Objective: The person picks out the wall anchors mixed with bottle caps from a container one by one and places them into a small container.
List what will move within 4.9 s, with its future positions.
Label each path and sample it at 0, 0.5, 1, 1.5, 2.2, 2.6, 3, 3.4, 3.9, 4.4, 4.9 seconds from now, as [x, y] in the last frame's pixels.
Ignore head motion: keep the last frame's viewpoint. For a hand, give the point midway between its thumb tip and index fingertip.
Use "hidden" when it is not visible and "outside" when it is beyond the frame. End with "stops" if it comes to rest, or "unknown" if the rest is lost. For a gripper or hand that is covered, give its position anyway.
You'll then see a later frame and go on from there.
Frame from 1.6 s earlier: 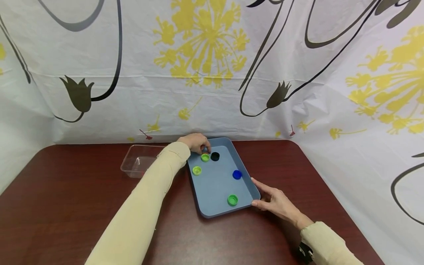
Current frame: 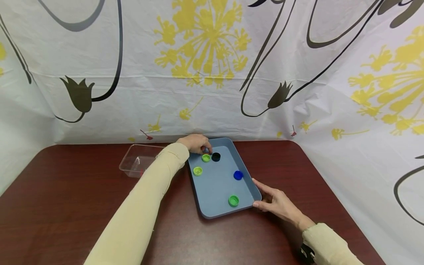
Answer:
left hand: [211, 154] [210, 154] [209, 151] [203, 150] [204, 155] stops

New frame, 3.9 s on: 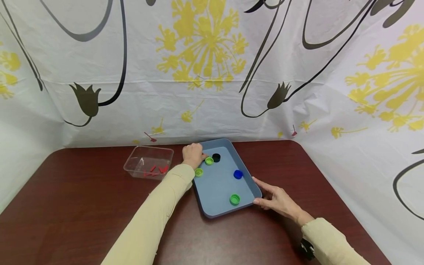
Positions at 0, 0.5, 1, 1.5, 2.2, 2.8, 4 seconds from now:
left hand: [207, 157] [207, 156] [207, 156] [207, 156] [210, 152] [210, 151] [193, 145]

